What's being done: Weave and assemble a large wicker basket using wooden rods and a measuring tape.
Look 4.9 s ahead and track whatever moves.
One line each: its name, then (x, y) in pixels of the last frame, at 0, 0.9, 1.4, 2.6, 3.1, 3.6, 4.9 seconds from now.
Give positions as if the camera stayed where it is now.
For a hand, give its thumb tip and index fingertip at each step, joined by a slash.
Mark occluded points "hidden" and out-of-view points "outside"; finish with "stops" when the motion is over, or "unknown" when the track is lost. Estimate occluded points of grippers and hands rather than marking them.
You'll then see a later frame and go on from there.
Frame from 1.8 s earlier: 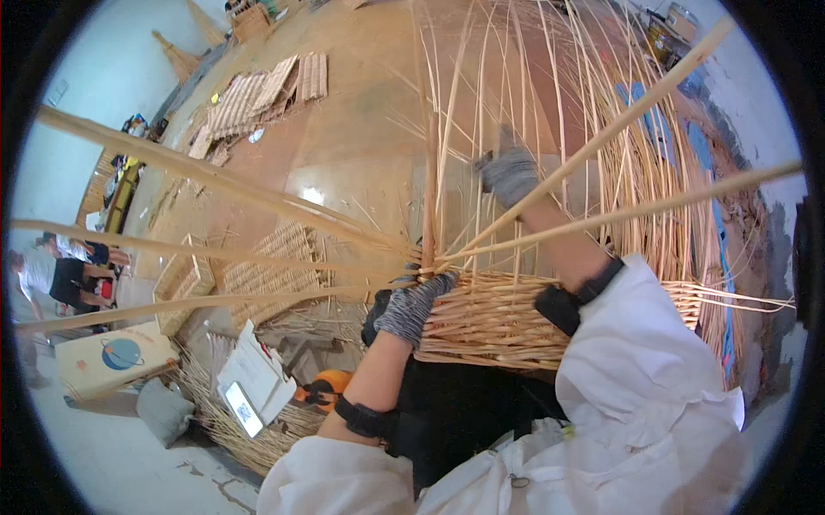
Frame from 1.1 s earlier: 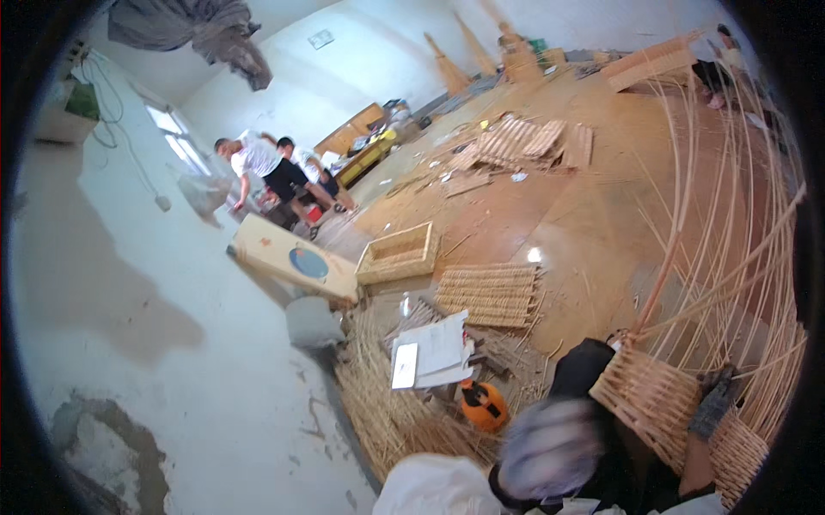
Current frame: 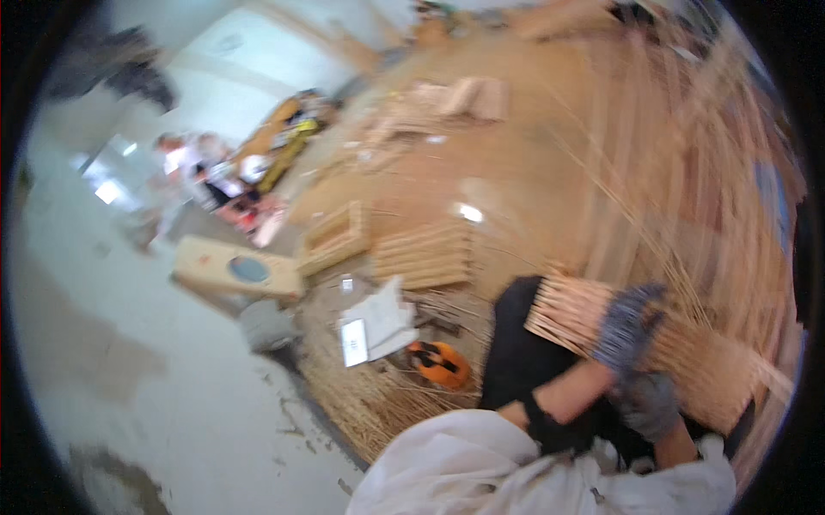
woven wicker panel with upright rods: (638, 345) (636, 348) (648, 352) (651, 352) (594, 342) (619, 325) (642, 337)
left hand: (657, 314)/(657, 287) (625, 287)/(610, 286) (667, 371)/(680, 315) (710, 392)/(732, 363) (559, 231)/(565, 230) (539, 227)/(536, 231) (549, 291)/(535, 275)
right hand: (615, 397)/(613, 379) (689, 242)/(696, 218) (723, 277)/(728, 256) unknown

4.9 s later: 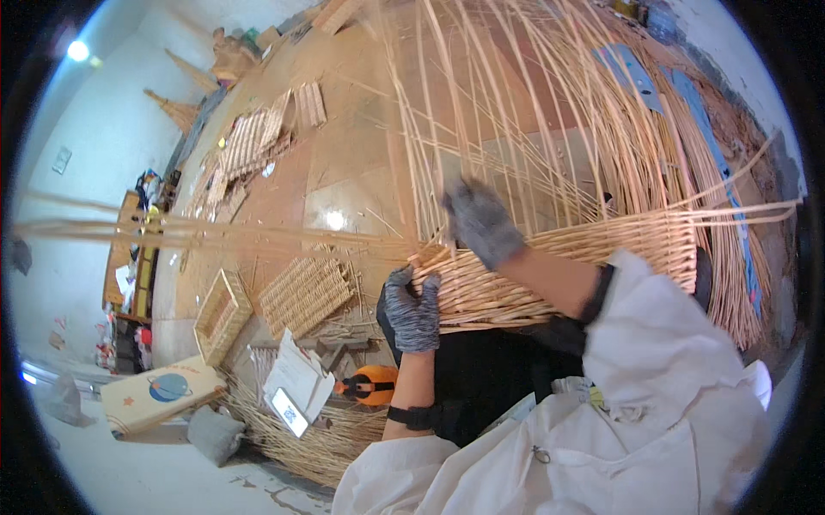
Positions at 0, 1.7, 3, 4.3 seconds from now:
woven wicker panel with upright rods: (554, 273) (571, 264) (577, 275) (518, 274)
long willow weaving strand: (445, 193) (604, 156) hidden hidden
left hand: (435, 279)/(412, 270) (583, 254)/(552, 218) (459, 262)/(464, 249) (451, 257)/(431, 247)
right hand: (450, 202)/(456, 208) (635, 177)/(631, 168) (704, 201)/(708, 180) (367, 254)/(392, 239)

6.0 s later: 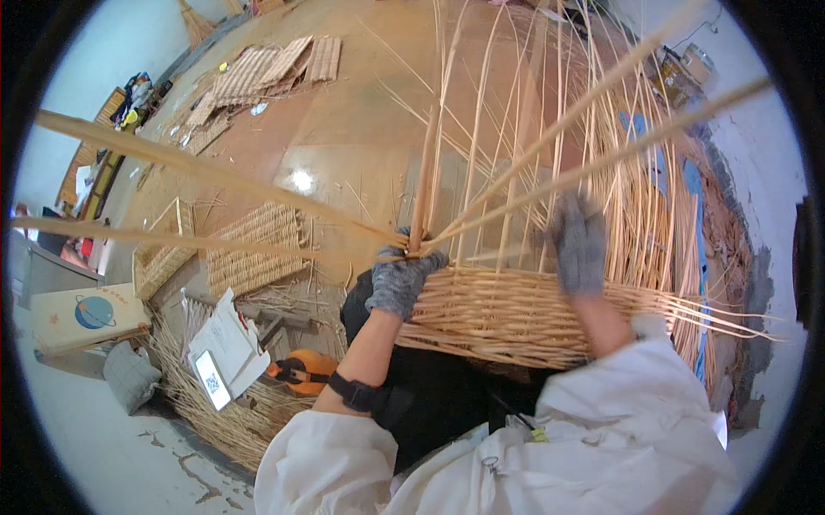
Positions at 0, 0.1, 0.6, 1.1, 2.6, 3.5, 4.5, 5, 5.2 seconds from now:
woven wicker panel with upright rods: (522, 315) (542, 316) (549, 319) (539, 318) (544, 319) (529, 310) (541, 326) (534, 318) (544, 318)
long willow weaving strand: hidden hidden hidden hidden hidden (655, 243) (539, 155) (633, 186) (680, 286)
long willow weaving strand: (516, 251) (553, 260) (644, 274) (577, 267) hidden hidden hidden hidden hidden
left hand: (452, 253)/(439, 237) (448, 254)/(434, 236) (505, 265)/(496, 245) (530, 255)/(495, 251) (442, 275)/(420, 257) (434, 266)/(427, 238) (481, 254)/(457, 254) (509, 251)/(460, 233) (543, 259)/(525, 235)
right hand: (554, 206)/(555, 189) (569, 227)/(568, 220) (592, 255)/(588, 251) (612, 214)/(631, 191) (603, 266)/(601, 247) (576, 246)/(578, 245) (534, 187)/(541, 167) (597, 231)/(586, 231) (630, 267)/(628, 267)

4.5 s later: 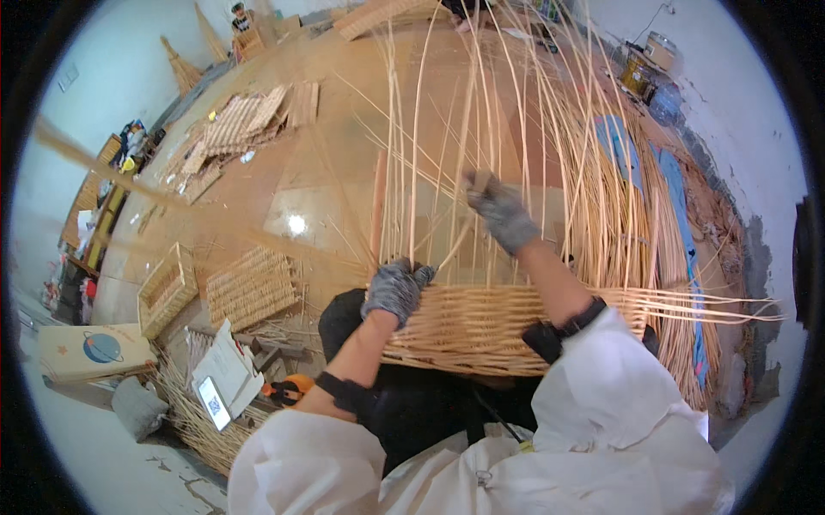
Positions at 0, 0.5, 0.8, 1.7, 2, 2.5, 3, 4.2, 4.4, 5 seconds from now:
woven wicker panel with upright rods: (496, 330) (486, 323) (495, 321) (508, 316) (512, 317) (526, 308) (523, 321) (503, 310) (517, 319) (451, 315)
long willow weaving strand: (467, 174) (554, 181) (631, 266) (664, 274) (596, 188) (692, 236) (659, 289) hidden hidden hidden
left hand: (427, 271)/(408, 274) (449, 264)/(409, 255) (486, 267)/(470, 249) (539, 232)/(532, 207) (569, 276)/(546, 271) (585, 249)/(554, 229) (637, 311)/(616, 277) (611, 243)/(615, 232) (481, 298)/(481, 288) (370, 206)/(393, 217)
right hand: (465, 202)/(471, 184) (523, 230)/(516, 232) (573, 259)/(572, 259) (623, 263)/(618, 258) (603, 190)/(609, 169) (654, 256)/(652, 247) (675, 257)/(671, 254) (619, 276)/(622, 273) (675, 279)/(672, 274) (317, 265)/(324, 253)

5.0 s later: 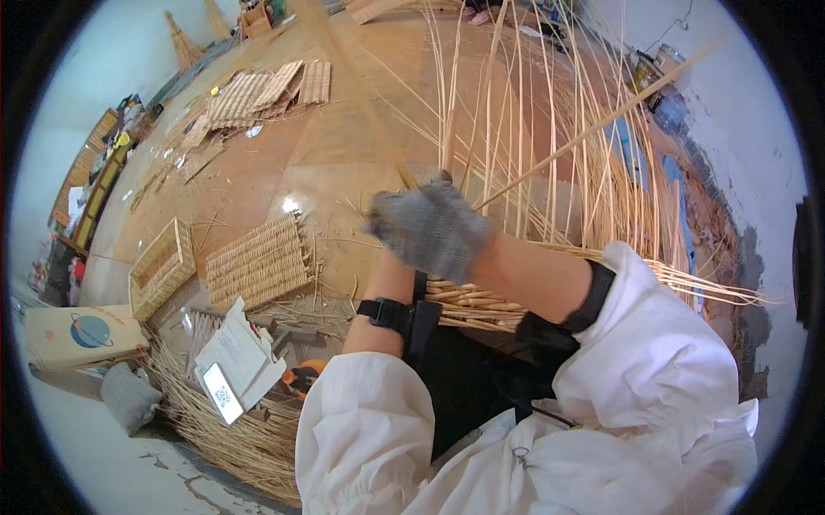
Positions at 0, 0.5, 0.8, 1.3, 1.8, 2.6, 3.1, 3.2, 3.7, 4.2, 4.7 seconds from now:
woven wicker panel with upright rods: (496, 294) (540, 290) (527, 297) (544, 295) (555, 293) (550, 296) (562, 294) (553, 297) (556, 291) (520, 290) (531, 291)
long willow weaving strand: hidden (614, 220) (484, 121) (626, 206) (623, 218) (672, 192) (691, 232) (692, 267) (706, 272) hidden hidden
long willow weaving strand: hidden hidden hidden hidden hidden hidden hidden hidden hidden (488, 135) (617, 182)
left hand: (420, 178)/(439, 192) (454, 237)/(451, 229) (465, 246)/(456, 238) (437, 240)/(412, 223) (490, 214)/(480, 196) (539, 233)/(503, 212) (599, 290)/(585, 249) (624, 290)/(619, 248) (635, 288)/(630, 259) (450, 271)/(427, 250) (439, 265)/(425, 249)
right hand: (391, 227)/(399, 216) (567, 221)/(564, 222) (483, 146)/(492, 128) (573, 224)/(570, 220) (577, 227)/(570, 224) (622, 215)/(626, 187) (643, 233)/(645, 225) (660, 253)/(658, 247) (701, 269)/(701, 262) (466, 211)/(466, 206) (536, 243)/(523, 231)

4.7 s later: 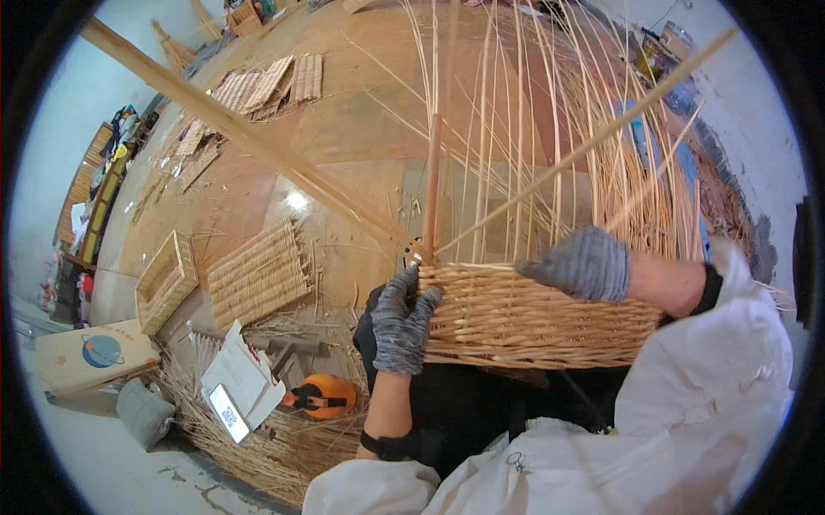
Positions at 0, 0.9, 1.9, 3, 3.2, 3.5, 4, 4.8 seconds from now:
woven wicker panel with upright rods: (535, 318) (540, 332) (564, 320) (566, 322) (568, 320) (567, 322) (534, 300) (552, 307)
long willow weaving strand: (638, 197) (493, 92) (715, 201) (692, 246) hidden hidden hidden hidden
left hand: (434, 292)/(420, 272) (506, 297)/(493, 261) (578, 303)/(562, 259) (669, 318)/(661, 271) (686, 337)/(682, 301) (422, 280)/(433, 271) (394, 221)/(427, 218) (455, 278)/(431, 251)
right hand: (541, 269)/(528, 252) (507, 217)/(509, 192) (631, 219)/(636, 207) (682, 252)/(691, 227) (709, 292)/(710, 291) (704, 273)/(713, 255) (361, 290)/(379, 216) (430, 269)/(441, 257)

